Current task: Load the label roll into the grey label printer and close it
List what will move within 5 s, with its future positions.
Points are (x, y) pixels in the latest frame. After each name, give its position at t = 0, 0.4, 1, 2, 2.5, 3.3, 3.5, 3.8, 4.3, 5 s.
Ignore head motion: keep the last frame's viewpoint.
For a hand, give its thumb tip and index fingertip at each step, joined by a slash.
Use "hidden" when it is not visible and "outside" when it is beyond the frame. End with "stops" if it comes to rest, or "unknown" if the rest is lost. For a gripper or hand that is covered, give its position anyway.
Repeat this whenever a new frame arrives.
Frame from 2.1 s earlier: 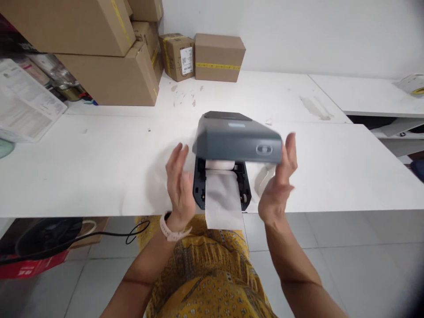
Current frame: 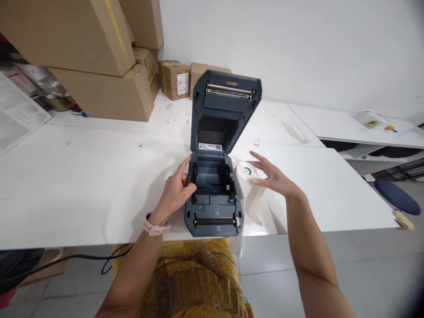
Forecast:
small white paper roll with black core: hidden (264, 185) (214, 188) stops
left hand: (192, 184)/(191, 156) (192, 184)/(194, 159) (192, 184)/(195, 160) (195, 183)/(195, 160) (196, 183)/(195, 160) (198, 182)/(195, 161) (198, 182)/(195, 161) (199, 182)/(195, 161) (199, 183)/(196, 161) (228, 255)/(226, 208)
right hand: (253, 178)/(252, 153) (264, 190)/(262, 175) (205, 193)/(204, 176) (206, 205)/(206, 197) (206, 215)/(205, 198) (206, 213)/(206, 198) (205, 214)/(206, 198) (206, 216)/(206, 198) (206, 216)/(207, 199) (207, 214)/(203, 184)

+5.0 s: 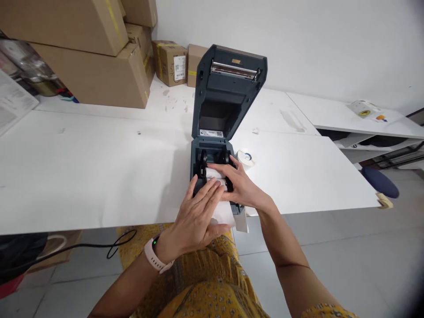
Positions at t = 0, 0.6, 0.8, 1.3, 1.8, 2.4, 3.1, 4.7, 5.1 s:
grey label printer: (215, 146) (215, 146) (215, 146) (215, 146) (219, 152) (219, 170) (220, 177) (221, 155) (218, 151)
left hand: (233, 229)/(229, 188) (219, 214)/(226, 193) (215, 213)/(225, 194) (227, 247)/(225, 212) (153, 229)/(170, 225) (210, 196)/(191, 165) (230, 218)/(228, 242) (203, 168)/(192, 145) (207, 171)/(191, 146)
right hand: (211, 196)/(206, 167) (213, 206)/(205, 171) (214, 205)/(205, 171) (256, 166)/(239, 136) (305, 81)/(252, 80) (237, 195)/(230, 175) (238, 195)/(225, 180) (286, 99)/(290, 51) unknown

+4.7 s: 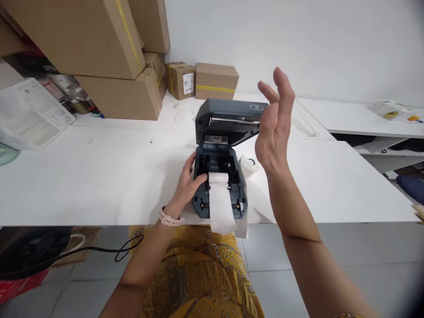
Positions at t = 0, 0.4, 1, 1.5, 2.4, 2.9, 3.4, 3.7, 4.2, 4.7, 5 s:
wide white label roll with blue core: (249, 167) (249, 167) (249, 167) (249, 167) (249, 167) (251, 165) (263, 155) (215, 170) (213, 167) (216, 167) (216, 167)
small white paper roll with black core: (219, 178) (219, 178) (218, 174) (224, 174) (266, 174) stops
left hand: (206, 172)/(196, 151) (209, 175)/(196, 152) (204, 172)/(191, 148) (201, 172)/(187, 148) (203, 169)/(193, 153) (202, 169)/(195, 153) stops

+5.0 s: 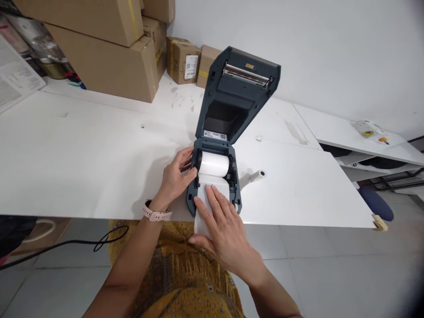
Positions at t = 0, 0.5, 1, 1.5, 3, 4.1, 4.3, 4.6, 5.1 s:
grey label printer: (218, 147) (218, 147) (218, 147) (218, 147) (219, 177) stops
left hand: (197, 169)/(195, 149) (198, 168)/(195, 149) (228, 214)/(234, 190) (235, 227)/(233, 200) (205, 215)/(215, 195) (217, 225)/(207, 240) (220, 235)/(213, 247) (206, 261)/(201, 259) (206, 212)/(189, 176)
right hand: (189, 240)/(196, 199) (192, 240)/(196, 204) (192, 236)/(197, 205) (232, 241)/(225, 239) (252, 226)/(233, 208) (252, 215)/(233, 203) (247, 214)/(228, 190) (223, 206)/(221, 194) (254, 212)/(245, 184)

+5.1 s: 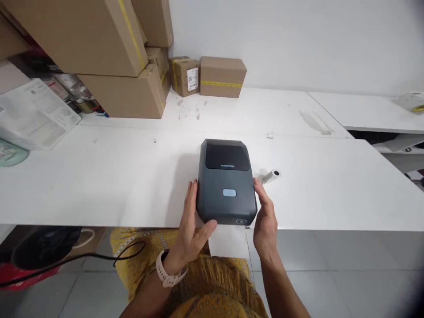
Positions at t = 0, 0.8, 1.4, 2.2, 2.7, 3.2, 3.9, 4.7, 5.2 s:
grey label printer: (227, 182) (228, 182) (222, 159) (223, 154) stops
wide white label roll with blue core: (222, 170) (222, 170) (222, 170) (220, 169) (273, 139) (253, 148) stops
small white paper roll with black core: (272, 176) (272, 176) (272, 176) (272, 176) (272, 176) (272, 176) (303, 186) (220, 180) (219, 181)
left hand: (214, 218)/(195, 184) (201, 213)/(194, 180) (209, 172)/(202, 145) (201, 177)/(201, 155) (201, 177)/(202, 154) (201, 176)/(202, 153) (201, 176)/(201, 153) (204, 176)/(203, 154) (205, 174)/(196, 148)
right hand: (264, 216)/(253, 186) (268, 216)/(258, 182) (279, 90)/(275, 55) (215, 180)/(209, 158) (266, 145)/(272, 118) (271, 148)/(269, 135) (304, 190)/(265, 176) (218, 179)/(210, 176) (216, 202)/(212, 192)

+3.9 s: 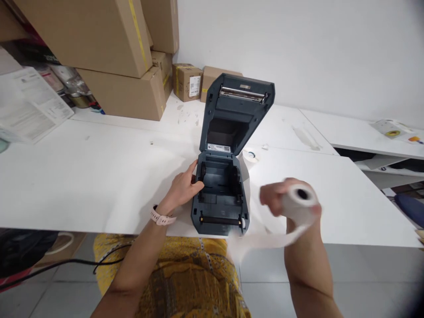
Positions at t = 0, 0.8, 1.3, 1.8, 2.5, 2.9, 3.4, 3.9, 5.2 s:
grey label printer: (222, 163) (222, 163) (222, 163) (222, 163) (222, 163) (222, 163) (222, 163) (222, 162) (224, 191)
small white paper roll with black core: (298, 201) (217, 189) (216, 190) (219, 190) (219, 190) (219, 190) (219, 190) (219, 190) hidden
left hand: (198, 183)/(200, 160) (201, 183)/(202, 161) (202, 182)/(195, 155) (206, 183)/(203, 156) (206, 183)/(205, 156) (208, 183)/(205, 157) (206, 176)/(201, 156) (196, 75)/(221, 92) (200, 227)/(215, 217)
right hand: (300, 206)/(262, 188) (215, 188)/(208, 184) (213, 212)/(209, 201) (213, 230)/(203, 211) (207, 250)/(207, 218) (209, 251)/(209, 219) (211, 275)/(212, 227) (272, 261)/(257, 240) (251, 237)/(228, 211)

